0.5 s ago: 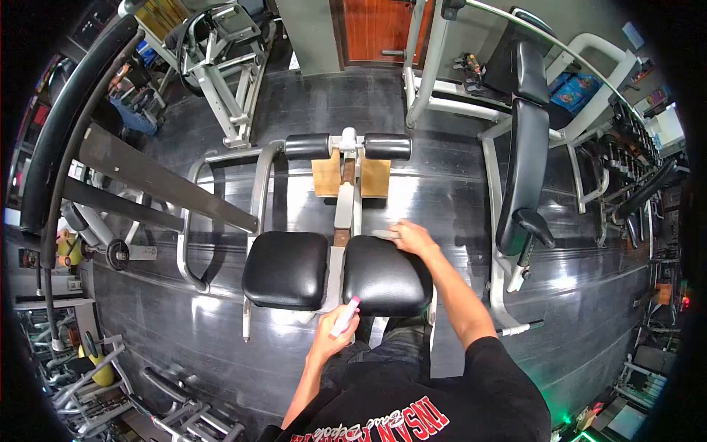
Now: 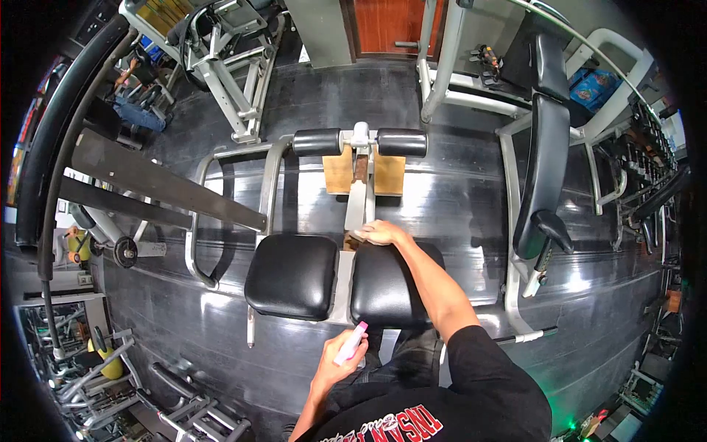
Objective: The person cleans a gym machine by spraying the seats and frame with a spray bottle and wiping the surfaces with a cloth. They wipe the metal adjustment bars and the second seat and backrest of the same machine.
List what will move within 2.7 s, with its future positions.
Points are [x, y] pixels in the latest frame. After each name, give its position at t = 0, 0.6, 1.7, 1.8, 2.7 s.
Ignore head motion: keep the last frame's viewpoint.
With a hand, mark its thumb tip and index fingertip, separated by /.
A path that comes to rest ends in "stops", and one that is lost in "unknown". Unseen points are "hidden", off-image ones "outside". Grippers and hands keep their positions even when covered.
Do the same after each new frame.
spray bottle with pink and white nozzle: [351, 346] [345, 348] [345, 339] [343, 341] [315, 345]
grey-beige cleaning cloth: [360, 234] [380, 237] [450, 275] [452, 285] [441, 317]
left hand: [366, 342]/[364, 334] [360, 345]/[358, 337] [362, 337]/[362, 326] [361, 338]/[361, 328] [333, 339]/[332, 324]
right hand: [355, 230]/[365, 225] [366, 232]/[370, 236] [452, 265]/[448, 269] [454, 277]/[449, 281] [443, 312]/[449, 308]

